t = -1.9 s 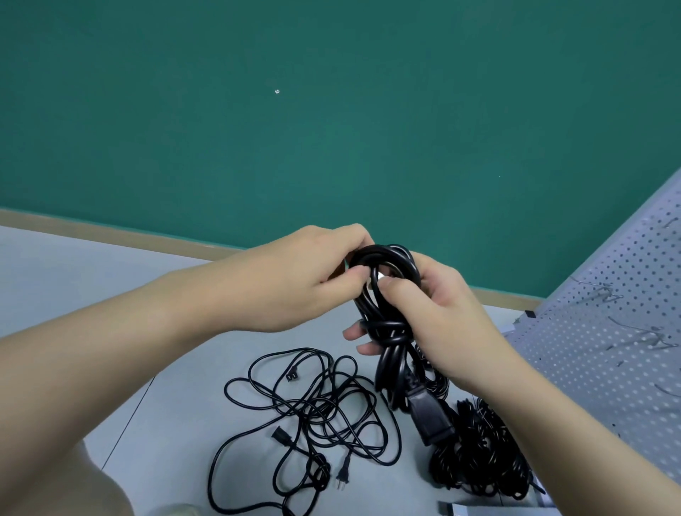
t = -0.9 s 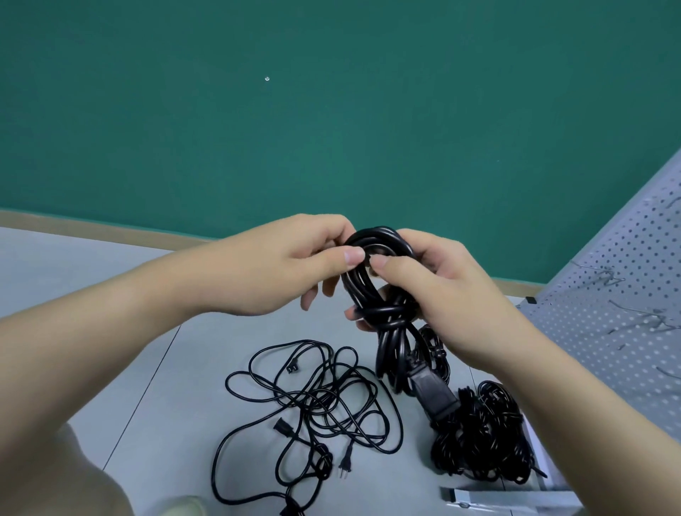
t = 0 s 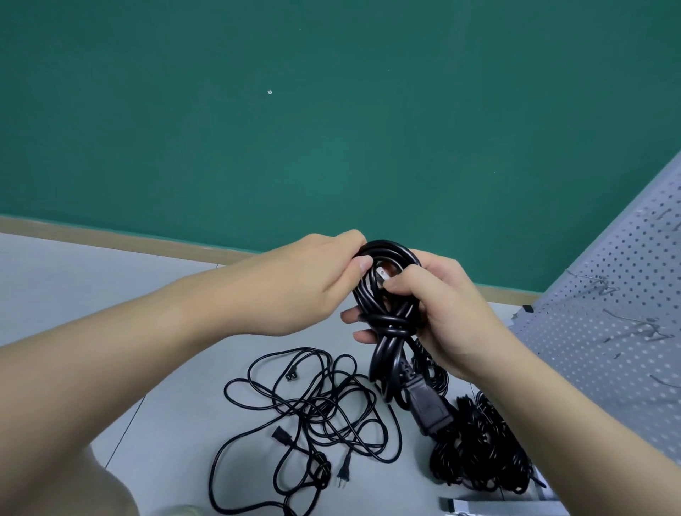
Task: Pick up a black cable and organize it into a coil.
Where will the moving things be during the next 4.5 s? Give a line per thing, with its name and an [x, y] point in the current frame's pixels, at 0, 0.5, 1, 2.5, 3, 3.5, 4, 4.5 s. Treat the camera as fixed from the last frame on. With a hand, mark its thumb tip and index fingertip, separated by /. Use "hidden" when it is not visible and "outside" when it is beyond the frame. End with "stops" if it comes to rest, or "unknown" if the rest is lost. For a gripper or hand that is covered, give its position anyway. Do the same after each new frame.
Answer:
black power cable: [392, 322] [396, 332] [394, 333] [368, 335] [375, 322] [391, 310] [437, 298] [450, 352]
left hand: [374, 256]/[349, 277] [372, 267]/[352, 291] [374, 273]/[355, 294] [358, 271]/[347, 290] [375, 261]/[367, 281] [393, 255]/[390, 270] [435, 259]/[431, 271] [444, 349]/[439, 342]
right hand: [385, 287]/[354, 278] [382, 286]/[356, 278] [383, 292]/[357, 286] [371, 301]/[354, 297] [395, 286]/[374, 271] [420, 266]/[400, 247] [441, 286]/[429, 300] [453, 339]/[455, 353]

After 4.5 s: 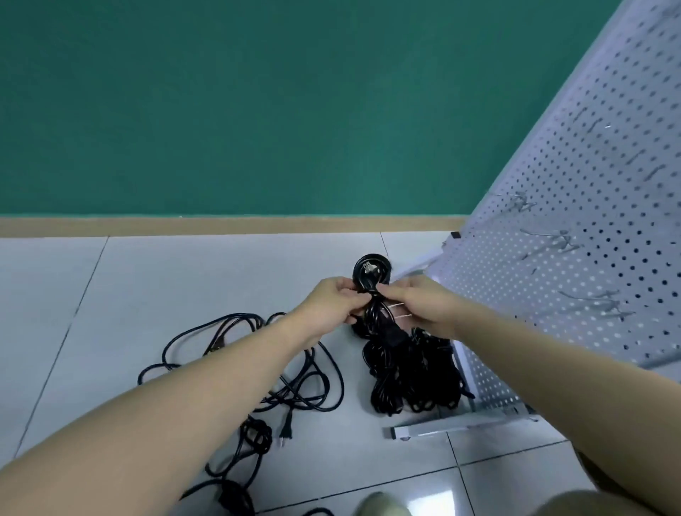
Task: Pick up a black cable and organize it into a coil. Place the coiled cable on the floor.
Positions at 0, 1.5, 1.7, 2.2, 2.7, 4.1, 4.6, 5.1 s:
black power cable: [375, 300] [363, 309] stops
black power cable: [254, 436] [254, 436] [257, 437] [255, 447] [253, 449] outside outside [182, 185]
black power cable: [287, 381] [273, 362] [268, 367] [262, 376] [255, 383] [271, 384] stops
left hand: [366, 299]/[363, 291] [279, 379]/[270, 366] [264, 406]/[265, 379] [234, 401]/[245, 379] [233, 389]/[227, 402] [65, 171]/[86, 165] [122, 184]/[159, 197] [208, 181]/[262, 189]
right hand: [375, 287]/[378, 302] [316, 385]/[314, 373] [311, 418]/[307, 394] [307, 398]/[316, 413] [302, 399]/[307, 412] [314, 151]/[266, 215] [306, 135]/[225, 190] [284, 82]/[266, 132]

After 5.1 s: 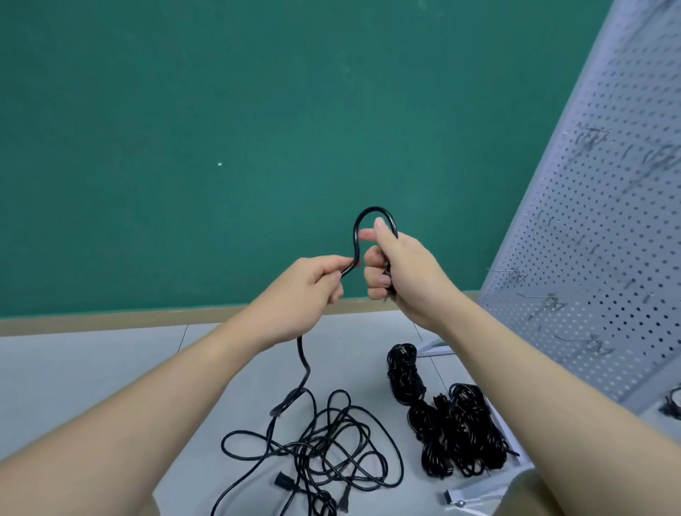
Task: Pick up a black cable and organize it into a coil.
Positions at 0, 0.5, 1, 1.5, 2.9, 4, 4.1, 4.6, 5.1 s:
black power cable: [347, 270] [359, 273] [343, 286] [344, 285] [340, 300] [373, 254] [372, 254] [401, 248] [423, 255]
left hand: [336, 269]/[360, 272] [336, 286]/[328, 322] [319, 270]/[312, 291] [338, 254]/[327, 280] [333, 267]/[311, 300] [334, 262]/[335, 293] [345, 277]/[342, 314] [361, 287]/[349, 334] [329, 315]/[295, 331]
right hand: [374, 224]/[357, 244] [413, 235]/[412, 239] [347, 232]/[352, 255] [329, 313]/[316, 308] [334, 254]/[307, 324] [348, 258]/[341, 268] [348, 253]/[339, 261] [377, 242]/[383, 248] [407, 229]/[407, 245]

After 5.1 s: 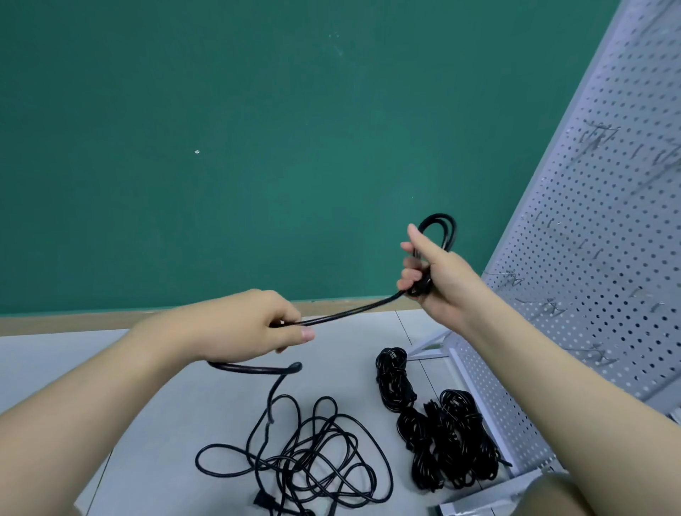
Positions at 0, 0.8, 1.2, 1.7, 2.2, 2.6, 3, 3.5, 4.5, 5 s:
black power cable: [428, 261] [348, 320] [379, 276] [369, 286] [387, 263] [433, 250] [430, 272] [342, 320] [392, 278] [388, 271]
left hand: [317, 328]/[277, 347] [320, 293]/[277, 279] [257, 228]/[242, 244] [314, 287]/[305, 317] [344, 296]/[333, 340] [316, 305]/[295, 342] [317, 296]/[299, 312] [333, 260]/[313, 277] [279, 232]/[258, 251] [315, 257]/[295, 297]
right hand: [405, 229]/[404, 247] [322, 335]/[303, 351] [359, 275]/[336, 283] [344, 292]/[323, 289] [356, 255]/[352, 257] [411, 234]/[413, 240] [406, 229]/[406, 262] [319, 352]/[314, 344] [378, 272]/[338, 268] [359, 290]/[341, 249]

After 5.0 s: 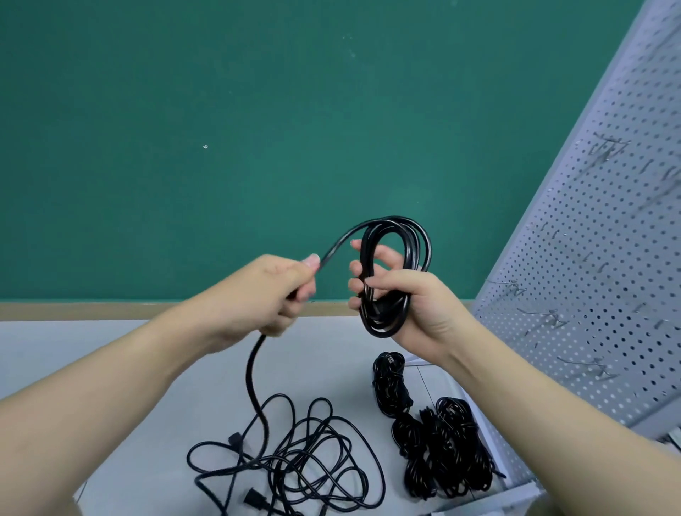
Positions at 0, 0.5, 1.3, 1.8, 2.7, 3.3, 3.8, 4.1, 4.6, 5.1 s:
black power cable: [392, 273] [402, 267] [447, 256] [435, 268] [337, 344] [378, 273] [394, 272] [418, 259] [418, 265] [460, 260]
left hand: [319, 256]/[297, 296] [396, 315]/[348, 346] [353, 308]/[331, 349] [335, 286]/[317, 303] [333, 278]/[294, 271] [320, 256]/[334, 266] [360, 299]/[350, 335] [381, 289]/[371, 334] [392, 292]/[358, 343] [340, 291]/[317, 310]
right hand: [361, 291]/[345, 250] [368, 255]/[361, 238] [418, 246]/[407, 230] [426, 224]/[405, 249] [321, 361]/[283, 381] [359, 276]/[349, 255] [367, 274]/[357, 256] [392, 245]/[382, 234] [398, 267]/[378, 243] [438, 229]/[433, 250]

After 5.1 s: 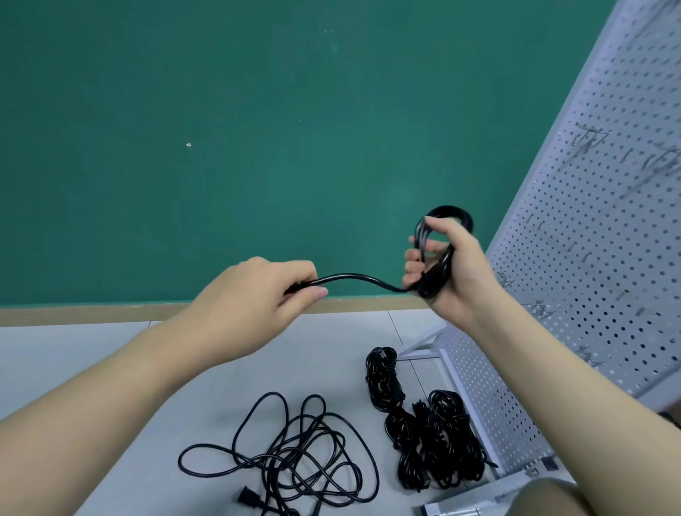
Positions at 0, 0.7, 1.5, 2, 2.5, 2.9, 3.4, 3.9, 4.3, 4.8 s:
black power cable: [441, 252] [346, 317] [334, 340] [341, 332] [367, 290] [383, 278] [340, 292] [349, 291] [359, 283] [400, 264]
left hand: [321, 286]/[298, 306] [325, 257]/[311, 260] [331, 299]/[285, 304] [304, 248]/[265, 286] [275, 232]/[264, 226] [282, 235]/[272, 257] [305, 264]/[336, 286] [313, 271]/[317, 311] [332, 265]/[319, 327] [312, 278]/[303, 308]
right hand: [419, 222]/[415, 243] [339, 327]/[299, 315] [332, 371]/[295, 365] [330, 360]/[296, 360] [353, 299]/[309, 296] [379, 291]/[332, 279] [328, 330]/[304, 298] [336, 329]/[310, 299] [343, 310]/[312, 283] [379, 276]/[380, 264]

